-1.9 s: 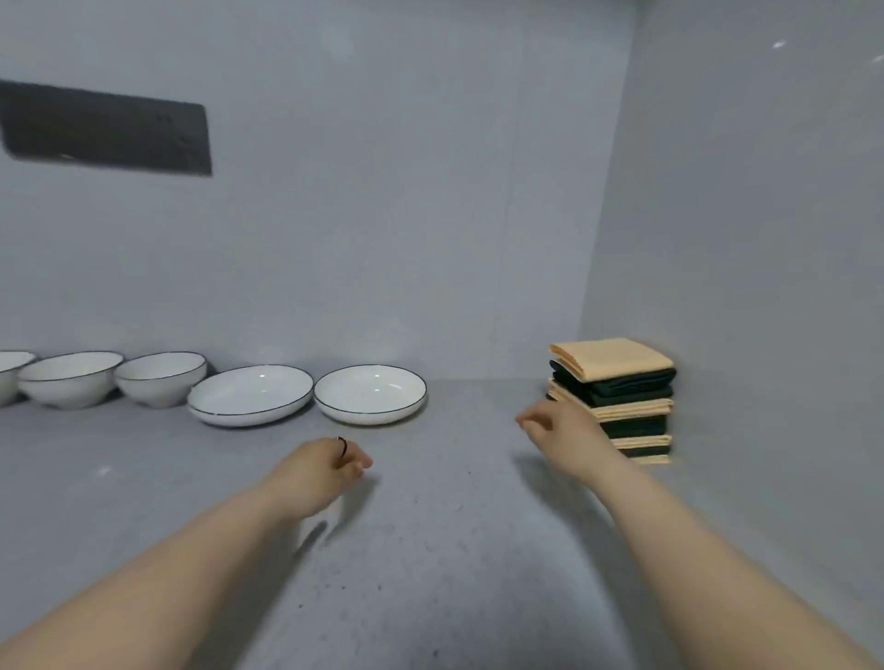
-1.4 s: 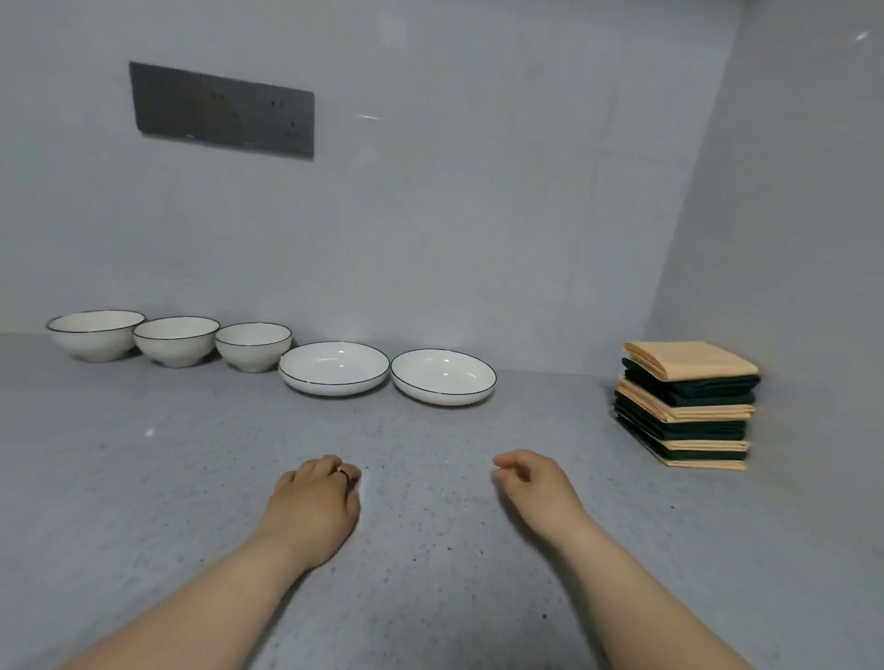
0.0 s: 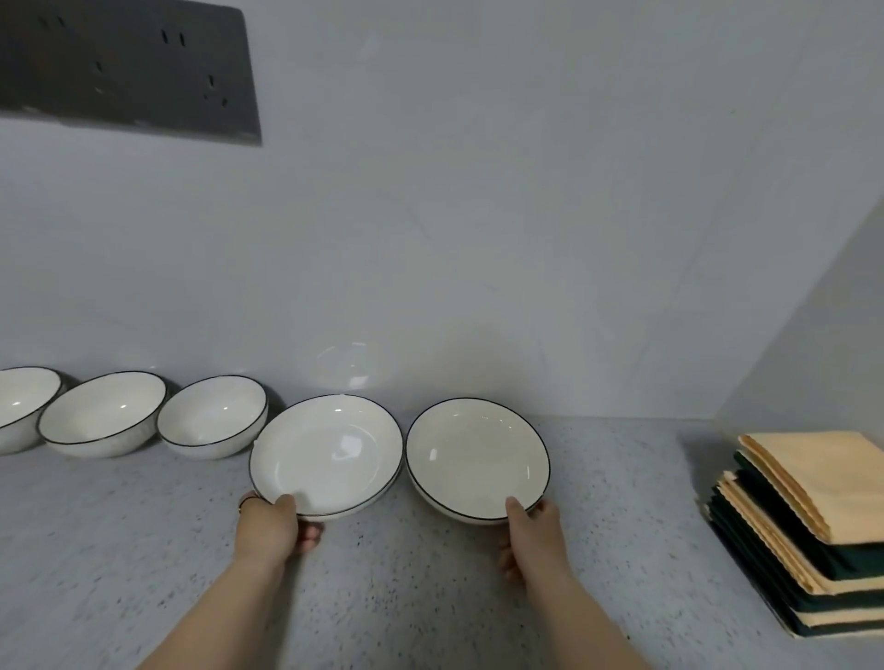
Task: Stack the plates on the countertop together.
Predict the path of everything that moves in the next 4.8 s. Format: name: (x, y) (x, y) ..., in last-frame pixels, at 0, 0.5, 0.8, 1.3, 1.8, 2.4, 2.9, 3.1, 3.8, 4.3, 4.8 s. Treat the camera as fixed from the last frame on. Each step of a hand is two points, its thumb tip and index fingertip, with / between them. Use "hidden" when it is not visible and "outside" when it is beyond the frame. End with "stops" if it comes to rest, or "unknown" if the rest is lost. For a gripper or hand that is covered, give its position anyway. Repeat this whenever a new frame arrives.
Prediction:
white black-rimmed plate: (326, 456) (413, 409) (485, 429) (481, 445) (476, 455) stops
pile of yellow and green napkins: (808, 528) (808, 528) (808, 528) (808, 528) (808, 528) (808, 528) (810, 525) (787, 506) (704, 422) (704, 420) (704, 412)
left hand: (283, 507)/(297, 503) (350, 454)/(350, 442) (424, 448)/(426, 440) (417, 460)/(413, 457) (416, 472)/(420, 454) (489, 486)/(479, 452) (827, 639)/(757, 572) (816, 626)/(777, 578) (707, 508)/(684, 460) (697, 500)/(673, 451) (512, 463)/(480, 420)
right hand: (508, 497)/(518, 501) (496, 430)/(486, 427) (533, 471)/(525, 473) (534, 481)/(538, 464) (530, 482)/(548, 463) (693, 555)/(712, 527) (881, 666)/outside (851, 624)/(837, 580) (733, 500)/(728, 467) (738, 497)/(727, 463) (631, 519)/(627, 495)

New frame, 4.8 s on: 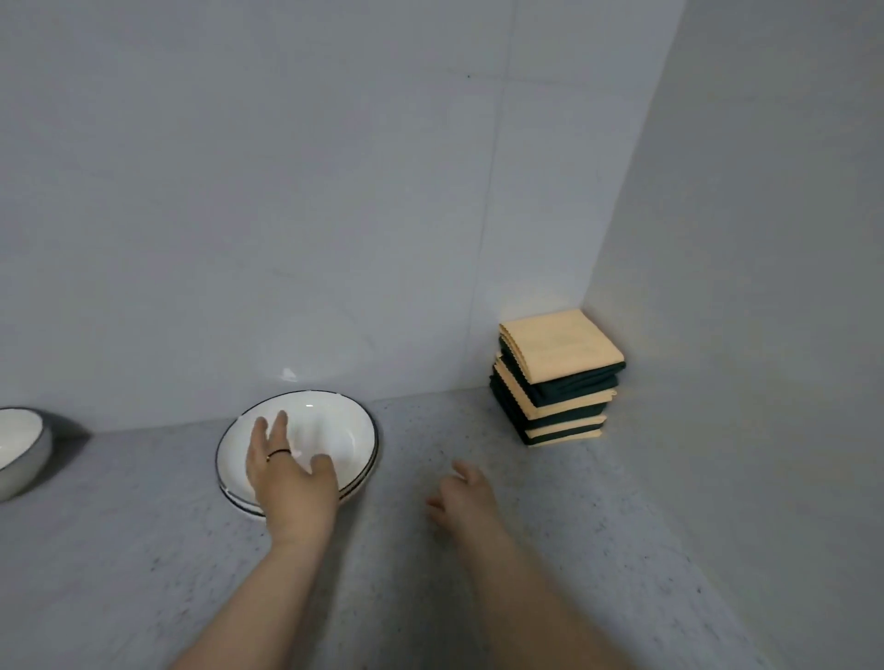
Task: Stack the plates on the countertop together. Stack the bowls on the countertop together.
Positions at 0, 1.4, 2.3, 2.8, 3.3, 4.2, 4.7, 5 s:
white black-rimmed plate: (298, 446) (533, 525) (597, 504) (608, 497) stops
white black-rimmed plate: (300, 461) (530, 540) (592, 519) (602, 513) stops
left hand: (309, 452)/(276, 413) (500, 567)/(472, 528) (520, 535)/(504, 503) (58, 632)/(69, 632) outside outside outside outside
right hand: (444, 485)/(452, 461) (599, 580)/(617, 545) (667, 550)/(715, 522) (282, 568)/(281, 540) outside outside/(34, 448) outside/(36, 453) outside/(31, 452)

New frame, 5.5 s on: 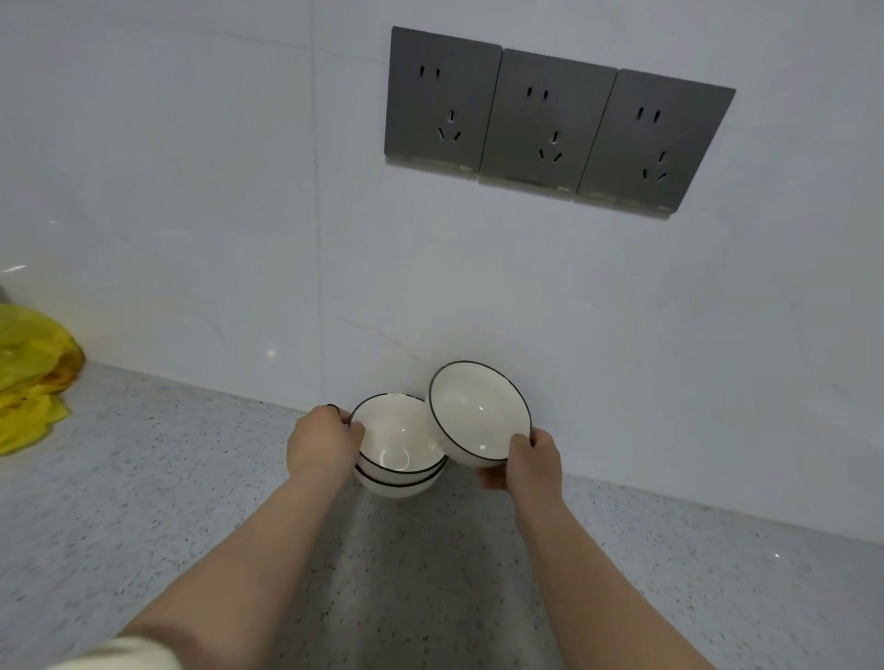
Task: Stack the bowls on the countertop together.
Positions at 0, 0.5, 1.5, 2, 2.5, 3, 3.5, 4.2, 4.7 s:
white black-rimmed bowl: (398, 438) (397, 453) (398, 447) (392, 462) (603, 565) outside outside outside outside
white black-rimmed bowl: (399, 467) (399, 467) (397, 467) (389, 482) (588, 596) outside outside outside outside
white black-rimmed bowl: (479, 413) (418, 409) (403, 428) (396, 443) (611, 526) outside hidden outside outside
left hand: (345, 427)/(351, 434) (343, 407)/(350, 439) (341, 401)/(376, 408) (337, 416)/(377, 424) (542, 504)/(602, 519) outside outside outside outside
right hand: (516, 443)/(505, 430) (468, 415)/(451, 413) (428, 415)/(437, 419) (421, 428)/(413, 434) (668, 522)/(615, 504) outside unknown

